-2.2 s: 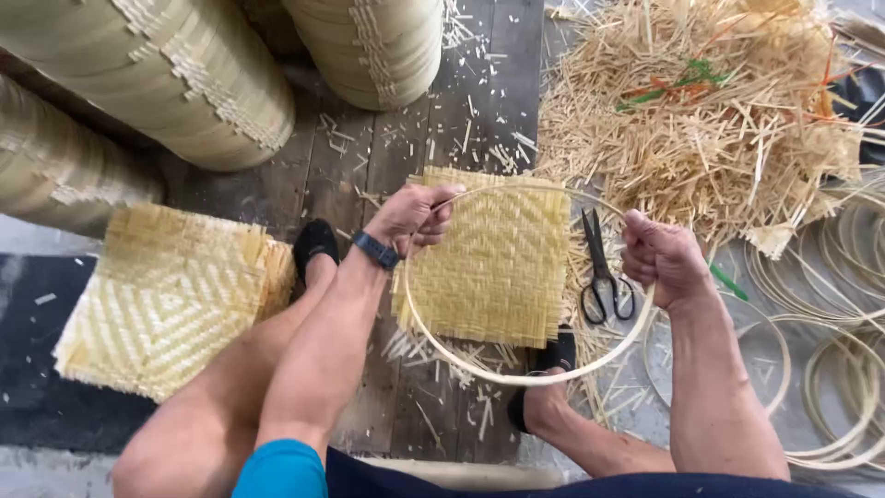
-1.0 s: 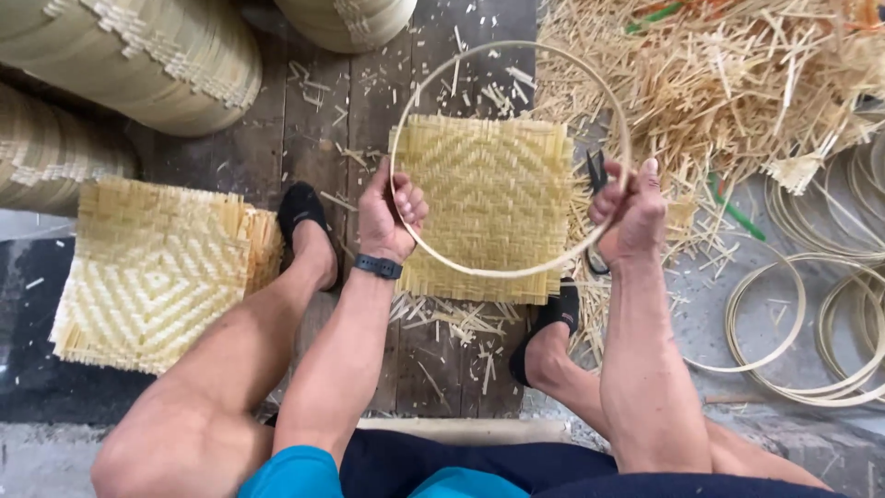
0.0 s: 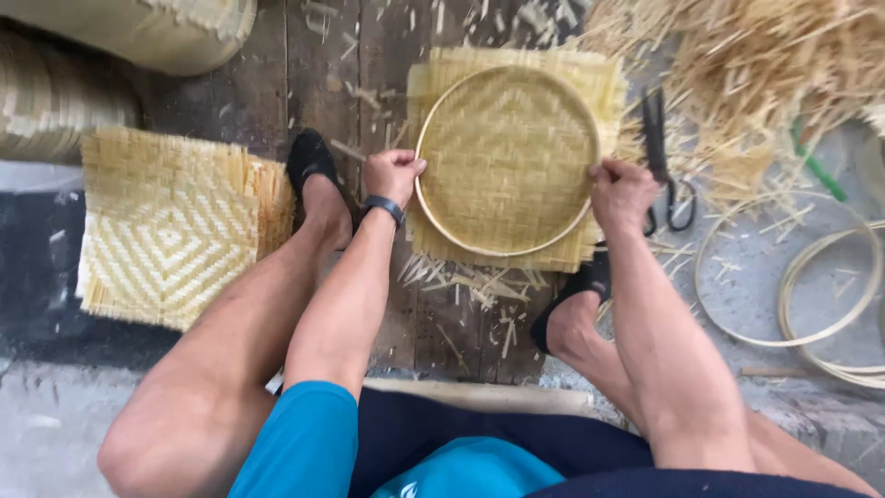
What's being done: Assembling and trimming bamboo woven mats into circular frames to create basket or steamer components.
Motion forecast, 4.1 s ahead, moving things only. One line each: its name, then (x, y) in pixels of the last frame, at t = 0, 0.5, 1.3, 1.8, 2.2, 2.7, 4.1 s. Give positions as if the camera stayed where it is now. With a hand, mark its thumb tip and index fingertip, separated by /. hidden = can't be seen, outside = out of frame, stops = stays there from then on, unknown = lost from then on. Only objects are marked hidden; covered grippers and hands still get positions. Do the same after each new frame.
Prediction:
bamboo hoop: (507, 160) (543, 165) (509, 192) (550, 205) (554, 180) (544, 196) (512, 192)
woven bamboo mat: (510, 159) (510, 159) (517, 192) (563, 199) (559, 178) (550, 189) (515, 197)
left hand: (423, 163)/(413, 155) (462, 148)/(455, 143) (448, 137)/(438, 105) (534, 121)/(553, 122) (571, 85)/(550, 101) (516, 94)/(504, 107) (397, 153)/(409, 172)
right hand: (597, 172)/(603, 165) (651, 166)/(654, 166) (565, 209)/(598, 180) (513, 210)/(511, 197) (594, 93)/(592, 107) (632, 138)/(624, 155) (628, 179)/(602, 186)

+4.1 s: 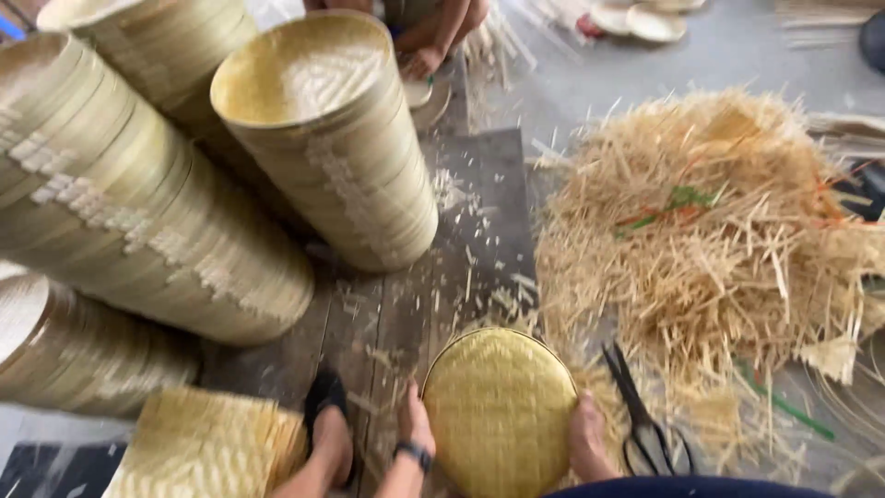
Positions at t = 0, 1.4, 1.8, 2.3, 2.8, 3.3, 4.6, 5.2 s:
black scissors: (640, 415) (636, 467) (594, 444) (586, 413) (593, 433) (584, 409) (607, 439) (588, 426)
left hand: (406, 379)/(415, 397) (502, 337)/(490, 345) (501, 333)/(494, 334) (556, 396)/(487, 373) (557, 401)/(492, 371) (554, 404)/(489, 376) (541, 443)/(508, 382) (524, 472)/(529, 400)
right hand: (591, 398)/(576, 406) (624, 482)/outside (590, 466)/(624, 475) (605, 438)/(632, 441) (607, 464)/(632, 459) (604, 430)/(625, 427) (626, 474)/(638, 478) (609, 446)/(630, 445)

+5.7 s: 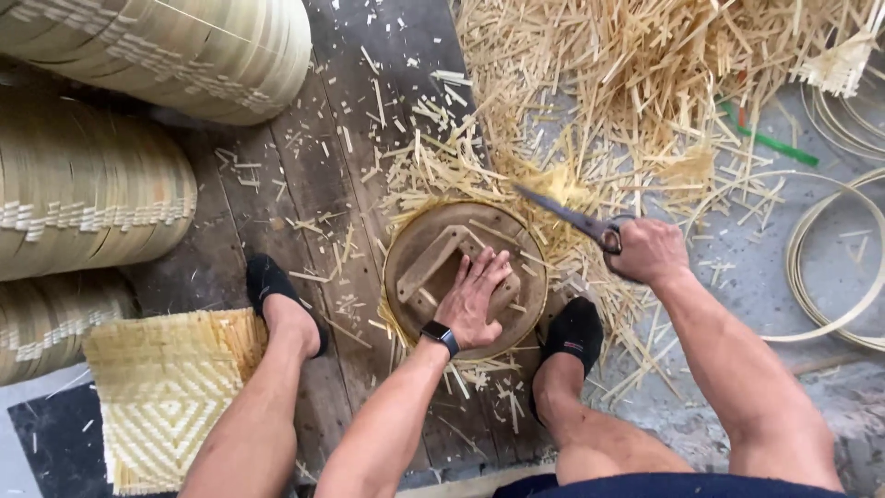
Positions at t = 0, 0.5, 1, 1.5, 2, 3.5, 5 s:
bamboo hoop: (465, 281) (465, 282) (465, 279) (470, 278) (464, 282) (467, 287) (462, 301)
round wooden mold: (465, 281) (465, 282) (465, 279) (471, 278) (465, 282) (466, 287) (460, 300)
black scissors: (586, 224) (571, 230) (569, 223) (558, 223) (553, 252) (627, 247) (595, 275)
left hand: (492, 323)/(507, 268) (497, 333)/(497, 268) (507, 302)/(472, 254) (498, 326)/(493, 267) (499, 322)/(489, 266) (491, 330)/(492, 298) (481, 233)/(409, 211)
right hand: (608, 238)/(625, 238) (606, 236)/(620, 234) (607, 232)/(619, 227) (585, 239)/(601, 232) (575, 281)/(601, 268) (621, 275)/(649, 285) (602, 300)/(631, 299)

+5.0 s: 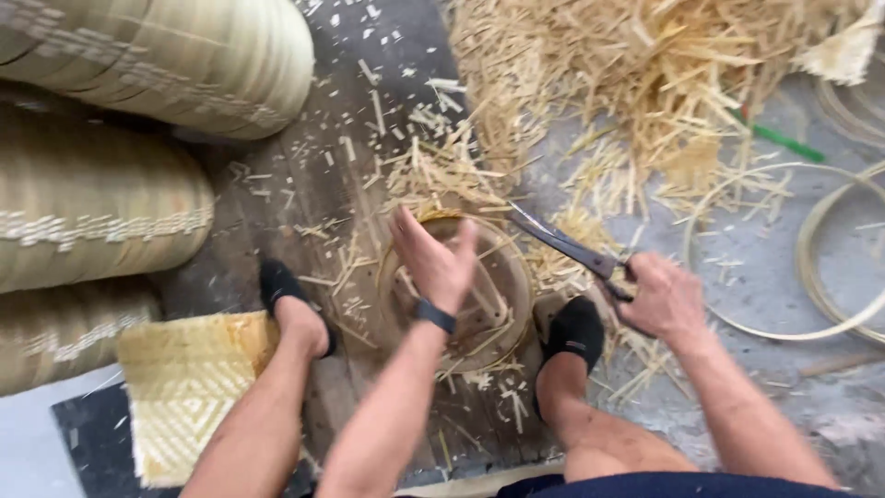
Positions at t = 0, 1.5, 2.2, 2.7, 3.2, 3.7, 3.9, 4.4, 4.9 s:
bamboo hoop: (455, 290) (446, 284) (440, 287) (452, 286) (455, 292) (455, 298) (448, 298) (446, 283) (439, 255)
round wooden mold: (455, 290) (438, 284) (430, 286) (446, 284) (418, 286) stops
black scissors: (588, 259) (534, 215) (576, 187) (520, 216) (581, 186) (568, 192) stops
left hand: (472, 222)/(399, 203) (466, 333)/(491, 280) (479, 336)/(488, 285) (460, 344)/(494, 328) (429, 205)/(428, 209) (454, 220)/(450, 221) (398, 224)/(393, 227) (378, 274)/(372, 272) (337, 299)/(347, 297)
right hand: (596, 284)/(627, 282) (568, 230)/(592, 223) (584, 212)/(612, 210) (551, 216)/(567, 214) (562, 235)/(584, 209) (523, 269)/(530, 269) (516, 278)/(525, 272) (513, 272)/(518, 270) (512, 273)/(513, 272)

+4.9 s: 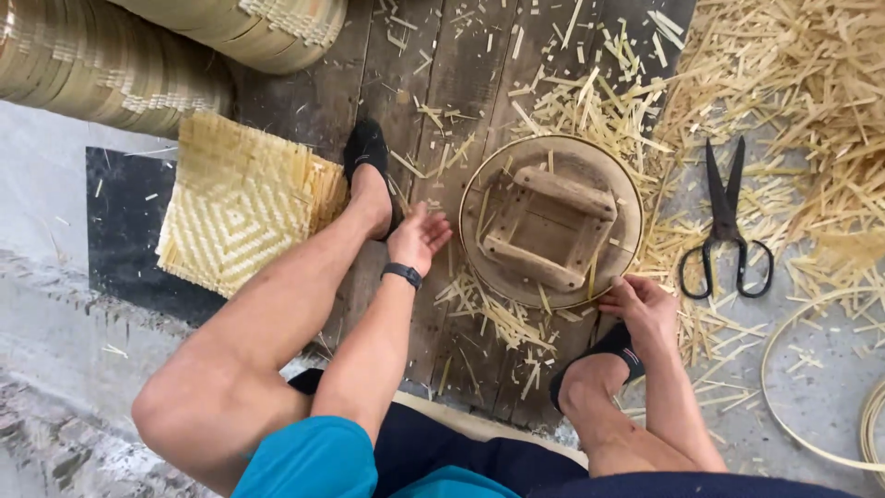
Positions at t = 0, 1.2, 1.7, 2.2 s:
bamboo hoop: (550, 221) (578, 200) (535, 152) (537, 189)
woven bamboo mat: hidden hidden (535, 152) (537, 189)
round wooden mold: (552, 224) (614, 203) (730, 300) (682, 239)
left hand: (431, 209)/(437, 211) (524, 229)/(510, 211) (461, 158)/(465, 169) (437, 132)/(457, 147)
right hand: (617, 279)/(614, 278) (545, 241)/(571, 231) (721, 298)/(736, 264) (673, 279)/(620, 269)

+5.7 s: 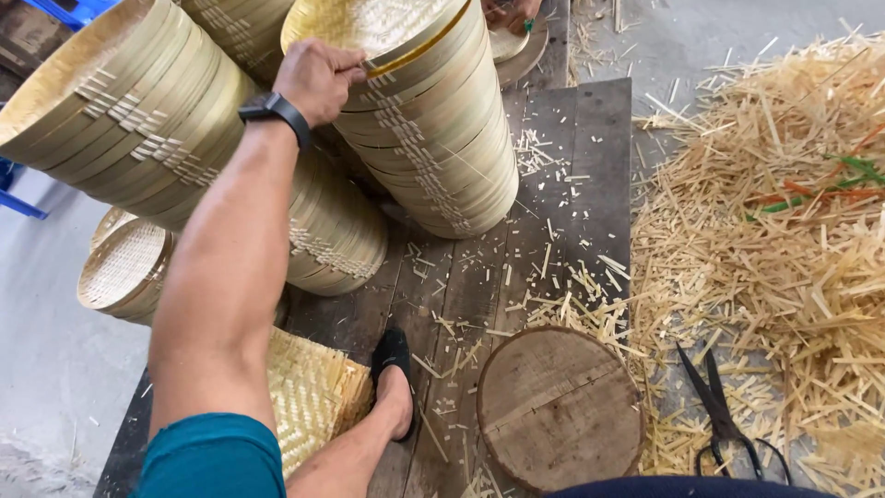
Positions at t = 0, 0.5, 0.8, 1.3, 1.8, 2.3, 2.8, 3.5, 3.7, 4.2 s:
bamboo hoop: (376, 11) (380, 13) (392, 32) hidden hidden hidden hidden hidden hidden hidden
woven bamboo mat: (373, 17) (381, 19) (393, 35) hidden hidden hidden hidden hidden hidden hidden
woven bamboo mat: (301, 394) (301, 394) (301, 394) (254, 460) (167, 494) outside (576, 439) (570, 407) (586, 399) (559, 410)
left hand: (355, 64)/(363, 50) (367, 88)/(366, 56) (377, 367)/(343, 313) (299, 475)/(294, 472) (184, 448)/(178, 447) (171, 482)/(171, 484) outside (493, 399)/(484, 401) (545, 452)/(538, 440) (489, 405)/(478, 396)

